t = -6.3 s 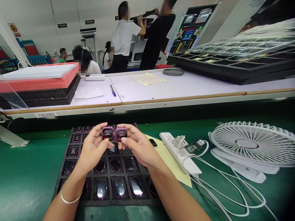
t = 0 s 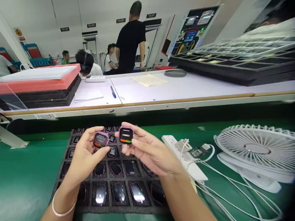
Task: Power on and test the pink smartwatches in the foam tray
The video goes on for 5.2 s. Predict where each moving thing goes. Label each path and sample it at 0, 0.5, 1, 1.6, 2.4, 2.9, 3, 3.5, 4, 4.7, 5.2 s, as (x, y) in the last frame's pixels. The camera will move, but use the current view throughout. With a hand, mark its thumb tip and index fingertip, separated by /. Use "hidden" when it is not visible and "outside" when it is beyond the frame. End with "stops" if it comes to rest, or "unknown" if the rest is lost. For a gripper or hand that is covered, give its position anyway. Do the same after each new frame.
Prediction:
pink smartwatch: (101, 140) (106, 137) (107, 138) (111, 139) (110, 152) (107, 169) (105, 167) (96, 125) (90, 72) (66, 22) (69, 3)
pink smartwatch: (126, 135) (120, 137) (121, 138) (123, 138) (123, 151) (123, 169) (119, 168) (110, 126) (118, 66) hidden hidden
left hand: (108, 147)/(102, 129) (112, 143)/(106, 125) (113, 143)/(109, 129) (111, 141)/(111, 130) (110, 159)/(110, 139) (112, 180)/(107, 152) (110, 179)/(104, 151) (101, 136)/(95, 112) (97, 86)/(84, 47) (84, 33)/outside unknown
right hand: (134, 141)/(125, 125) (120, 144)/(116, 127) (120, 143)/(117, 129) (120, 141)/(119, 131) (123, 159)/(118, 142) (122, 178)/(116, 156) (120, 178)/(114, 155) (115, 122)/(107, 115) (128, 42)/(109, 49) unknown

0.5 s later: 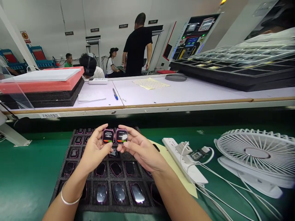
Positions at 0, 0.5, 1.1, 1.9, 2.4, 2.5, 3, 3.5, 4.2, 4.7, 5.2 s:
pink smartwatch: (108, 136) (109, 137) (112, 138) (111, 151) (109, 166) (106, 165) (99, 124) (98, 74) (82, 33) (86, 19) (90, 41)
pink smartwatch: (122, 136) (123, 137) (125, 137) (124, 150) (124, 167) (121, 165) (113, 124) (123, 70) (119, 13) (127, 6) (123, 31)
left hand: (114, 142)/(108, 124) (115, 142)/(111, 129) (113, 140)/(113, 130) (112, 157)/(111, 139) (114, 177)/(108, 150) (111, 176)/(106, 149) (104, 134)/(98, 111) (104, 87)/(92, 52) (97, 44)/outside (103, 30)/outside (103, 51)/(86, 5)
right hand: (122, 142)/(118, 126) (122, 142)/(119, 129) (121, 140)/(120, 130) (124, 157)/(119, 141) (124, 175)/(118, 154) (121, 175)/(116, 153) (117, 120)/(110, 115) (133, 51)/(115, 55) unknown

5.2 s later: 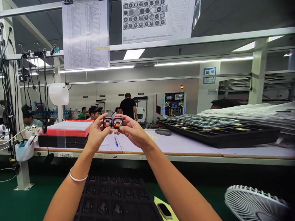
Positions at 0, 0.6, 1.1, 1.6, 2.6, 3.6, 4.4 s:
pink smartwatch: (108, 123) (108, 119) (110, 158) (113, 188) (115, 213) (115, 214) (115, 220)
pink smartwatch: (118, 123) (119, 119) (120, 159) (122, 189) (125, 213) (126, 215) (127, 220)
left hand: (112, 127)/(107, 113) (113, 123)/(108, 109) (115, 163)/(111, 149) (118, 190)/(114, 180) (118, 216)/(115, 201) (119, 218)/(115, 205) (119, 218)/(116, 214)
right hand: (119, 129)/(116, 116) (118, 123)/(116, 112) (121, 165)/(117, 151) (122, 189)/(119, 182) (125, 220)/(122, 205) outside/(122, 206) (125, 215)/(123, 213)

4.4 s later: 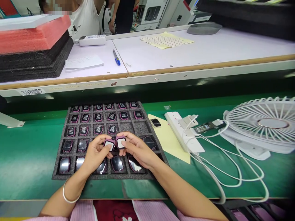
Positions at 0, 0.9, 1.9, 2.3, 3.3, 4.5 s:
left hand: (113, 144)/(110, 138) (114, 147)/(109, 135) (113, 147)/(109, 133) (112, 142)/(110, 137) (106, 137)/(108, 137) (109, 146)/(108, 135)
right hand: (120, 142)/(117, 137) (119, 145)/(116, 134) (118, 148)/(118, 135) (120, 142)/(118, 137) (125, 134)/(120, 138) (119, 145)/(118, 138)

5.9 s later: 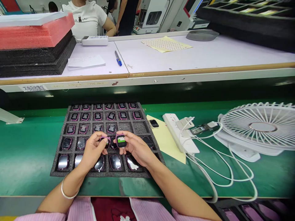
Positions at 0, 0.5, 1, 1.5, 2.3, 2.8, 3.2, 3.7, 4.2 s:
pink smartwatch: (106, 142) (121, 130) (126, 127) stops
pink smartwatch: (121, 141) (139, 122) (140, 126) stops
pink smartwatch: (66, 144) (66, 144) (66, 144) (67, 144) (100, 129) (103, 132) stops
pink smartwatch: (81, 143) (81, 143) (81, 144) (80, 145) (113, 129) (112, 136) (112, 134) stops
left hand: (109, 138)/(105, 136) (125, 139)/(123, 127) (106, 126)/(105, 115) (70, 144)/(66, 141) (106, 131)/(104, 123) (107, 135)/(105, 126) stops
right hand: (122, 136)/(116, 133) (138, 131)/(136, 117) (142, 131)/(138, 118) (83, 147)/(86, 142) (116, 131)/(111, 124) (115, 137)/(110, 129) (116, 136)/(110, 128) stops

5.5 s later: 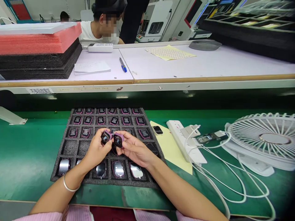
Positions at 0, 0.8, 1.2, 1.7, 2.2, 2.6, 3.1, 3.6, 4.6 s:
pink smartwatch: (106, 138) (109, 135) (109, 136) (110, 137) (109, 138) (111, 139) (112, 140) (111, 139) hidden
pink smartwatch: (118, 141) (120, 135) (121, 137) (121, 137) (121, 137) (122, 138) (123, 139) (122, 138) (135, 183)
left hand: (111, 139)/(109, 131) (109, 132)/(108, 127) (111, 137)/(109, 130) (112, 138)/(110, 131) (112, 138)/(109, 131) (112, 134)/(111, 133) (112, 139)/(112, 133) (112, 138)/(111, 132) unknown
right hand: (123, 143)/(115, 133) (124, 133)/(118, 126) (121, 139)/(118, 130) (120, 138)/(117, 131) (120, 141)/(118, 131) (122, 134)/(119, 132) (120, 137)/(118, 133) (121, 139)/(118, 132) (138, 208)/(130, 163)

